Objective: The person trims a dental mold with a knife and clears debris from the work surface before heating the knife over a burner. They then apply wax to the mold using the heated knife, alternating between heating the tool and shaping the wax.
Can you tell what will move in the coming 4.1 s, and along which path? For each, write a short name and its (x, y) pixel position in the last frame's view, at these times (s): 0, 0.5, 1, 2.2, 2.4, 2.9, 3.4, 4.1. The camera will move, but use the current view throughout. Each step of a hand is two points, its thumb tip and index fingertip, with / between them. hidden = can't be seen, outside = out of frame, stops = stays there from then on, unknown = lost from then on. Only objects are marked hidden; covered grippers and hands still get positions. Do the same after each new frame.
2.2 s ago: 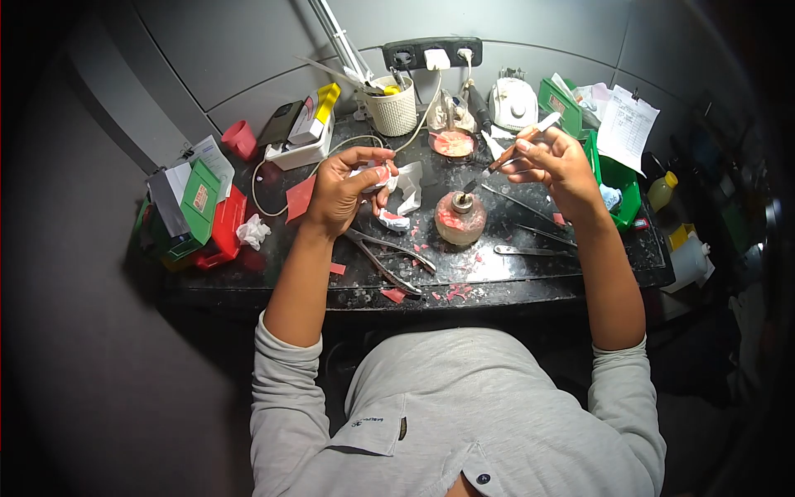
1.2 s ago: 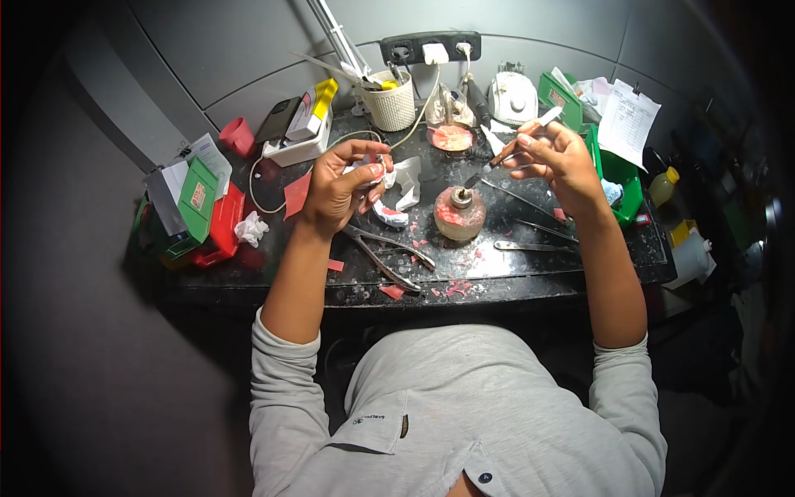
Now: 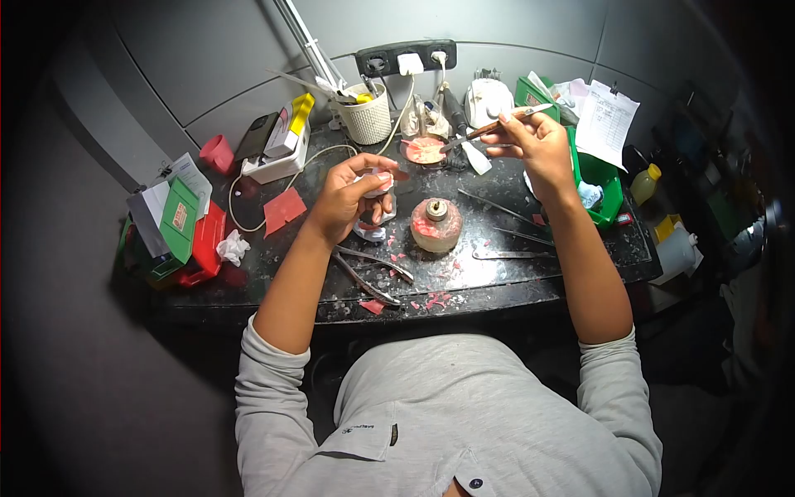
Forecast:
white dental mold with pink wax: (376, 181) (380, 177) (376, 182) (417, 232) (407, 217) (402, 212) (402, 203) (364, 190)
wooden-handled wax knife: (493, 125) (492, 130) (504, 131) (491, 130) (502, 130) (498, 150) (481, 164) (501, 138)
left hand: (383, 172)/(394, 164) (384, 175)/(398, 158) (373, 201)/(390, 151) (414, 264)/(428, 207) (410, 250)/(415, 193) (409, 244)/(405, 192) (396, 211)/(408, 178) (368, 182)/(380, 172)
right hand: (504, 111)/(501, 117) (501, 114)/(496, 121) (515, 115)/(508, 120) (500, 120)/(497, 118) (515, 117)/(511, 119) (506, 136)/(503, 135) (489, 152)/(488, 146) (517, 124)/(512, 123)

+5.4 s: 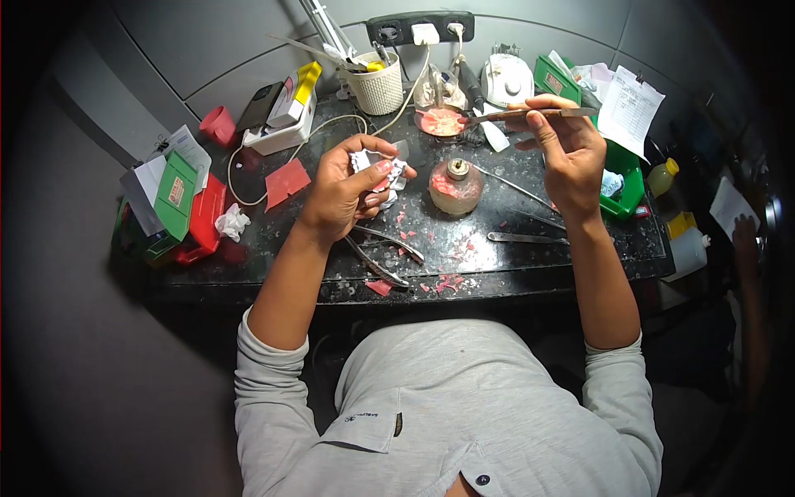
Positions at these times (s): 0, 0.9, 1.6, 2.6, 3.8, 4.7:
white dental mold with pink wax: (378, 171) (379, 172) (379, 173) (396, 182) stops
wooden-handled wax knife: (519, 114) (517, 112) (522, 128) (473, 159) (472, 167) (475, 185)
left hand: (387, 159)/(393, 146) (386, 156)/(392, 146) (385, 157)/(389, 150) (400, 184)/(413, 168) (394, 182)/(408, 159) (394, 181)/(406, 156)
right hand: (534, 111)/(528, 98) (535, 102)/(530, 99) (536, 109)/(532, 112) (485, 154)/(485, 144) (482, 167)/(489, 155) (473, 181)/(481, 172)

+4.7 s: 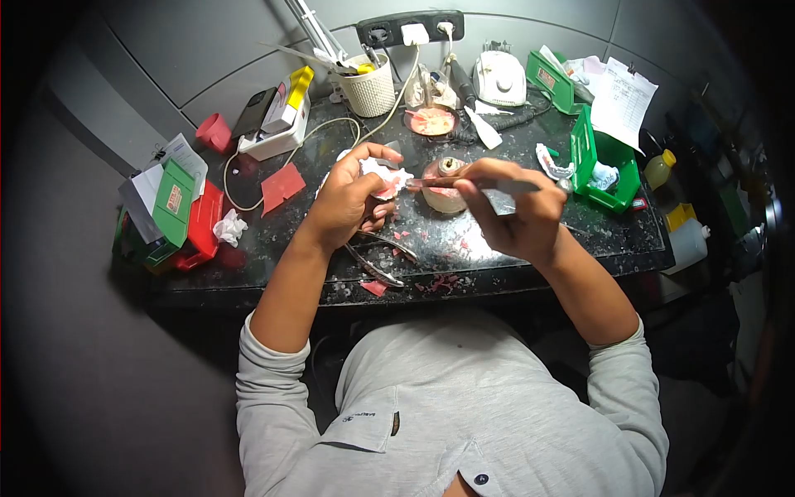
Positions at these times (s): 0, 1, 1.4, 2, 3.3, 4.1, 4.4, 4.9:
white dental mold with pink wax: (385, 179) (375, 174) (374, 166) (380, 165) (414, 187) stops
wooden-handled wax knife: (462, 183) (506, 140) (517, 116) (502, 114) (476, 161) (473, 172) stops
left hand: (385, 182)/(396, 156) (383, 163)/(391, 149) (349, 135)/(398, 132) (376, 173)/(382, 125) (427, 214)/(415, 157) stops
right hand: (460, 179)/(467, 169) (513, 127)/(516, 125) (527, 111)/(531, 105) (508, 109)/(509, 105) (473, 158)/(484, 154) (470, 171)/(478, 162) stops

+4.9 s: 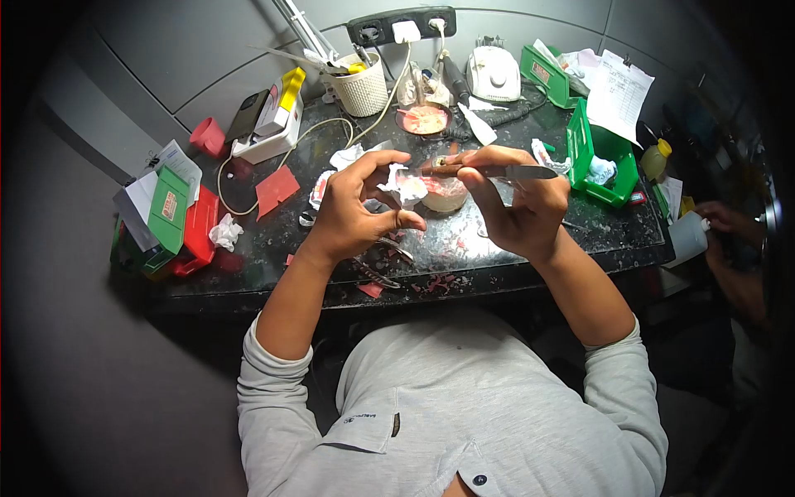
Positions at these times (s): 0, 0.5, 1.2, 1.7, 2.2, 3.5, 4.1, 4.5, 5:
white dental mold with pink wax: (405, 188) (403, 185) (396, 177) (389, 171) (383, 169) (379, 170) (359, 163) (356, 168) (399, 202)
wooden-handled wax knife: (462, 170) (477, 171) (523, 142) (498, 203) stops
flat metal trimming knife: (516, 235) (516, 235) (516, 235) (516, 235) (526, 237) (581, 217) (526, 117) (513, 138) (447, 201)
left hand: (420, 216)/(405, 158) (424, 223)/(407, 154) (422, 209)/(395, 139) (416, 198)/(379, 134) (412, 193)/(370, 133) (404, 190)/(365, 134) (356, 149)/(361, 121) (359, 156)/(363, 130) (409, 197)/(418, 178)
right hand: (462, 172)/(470, 157) (467, 172)/(474, 158) (518, 121)/(522, 130) (553, 220)/(557, 214) (566, 225)/(559, 221) (614, 217)/(605, 207) (519, 154)/(518, 150) (507, 163)/(511, 163) (451, 231)/(440, 223)

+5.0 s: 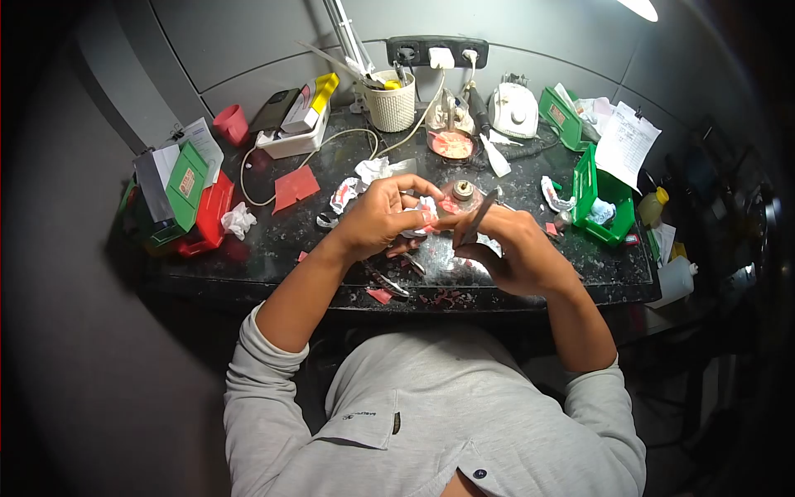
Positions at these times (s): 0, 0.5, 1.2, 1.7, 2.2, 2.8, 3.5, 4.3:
white dental mold with pink wax: (421, 216) (424, 224) (417, 218) (403, 204) (400, 202) (384, 173) (390, 178) (417, 186)
wooden-handled wax knife: (507, 230) (507, 230) (507, 230) (507, 230) (529, 193) (523, 132) (532, 154) (517, 157)
flat metal trimming knife: (477, 219) (447, 225) (522, 206) (528, 199) (532, 203) (539, 207) stops
left hand: (433, 213)/(441, 197) (435, 223)/(442, 209) (427, 215)/(434, 201) (417, 201)/(419, 179) (402, 186)/(399, 169) (381, 170)/(392, 149) (388, 178)/(402, 156) (413, 211)/(420, 157)
right hand: (468, 248)/(461, 239) (457, 263)/(448, 251) (522, 216)/(520, 206) (528, 206)/(545, 205) (520, 187)/(523, 175) (520, 131)/(522, 125) (538, 148)/(534, 142) (528, 156)/(526, 145)

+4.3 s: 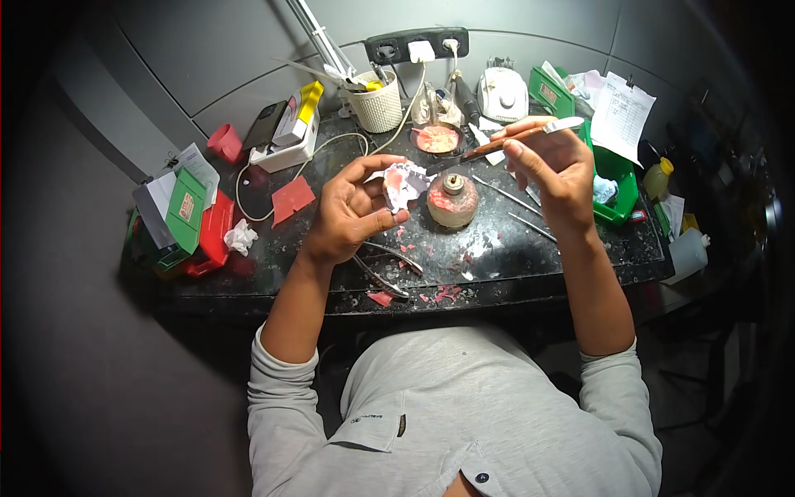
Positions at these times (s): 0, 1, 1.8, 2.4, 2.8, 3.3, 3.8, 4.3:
white dental mold with pink wax: (401, 186) (410, 196) (411, 198) (408, 193) (407, 190) (403, 180) (385, 171) (378, 166)
wooden-handled wax knife: (497, 144) (458, 162) (453, 166) (459, 163) (460, 161) (504, 133) (517, 129) (583, 146)
left hand: (400, 212)/(401, 157) (408, 221)/(411, 165) (402, 220)/(411, 165) (403, 213)/(406, 161) (403, 211)/(404, 161) (406, 206)/(398, 156) (390, 189)/(380, 142) (381, 183)/(372, 139)
right hand: (509, 142)/(507, 130) (477, 167)/(480, 145) (479, 170)/(481, 149) (479, 169)/(480, 150) (475, 168)/(481, 150) (504, 142)/(507, 130) (507, 131)/(506, 123) (527, 130)/(528, 127)

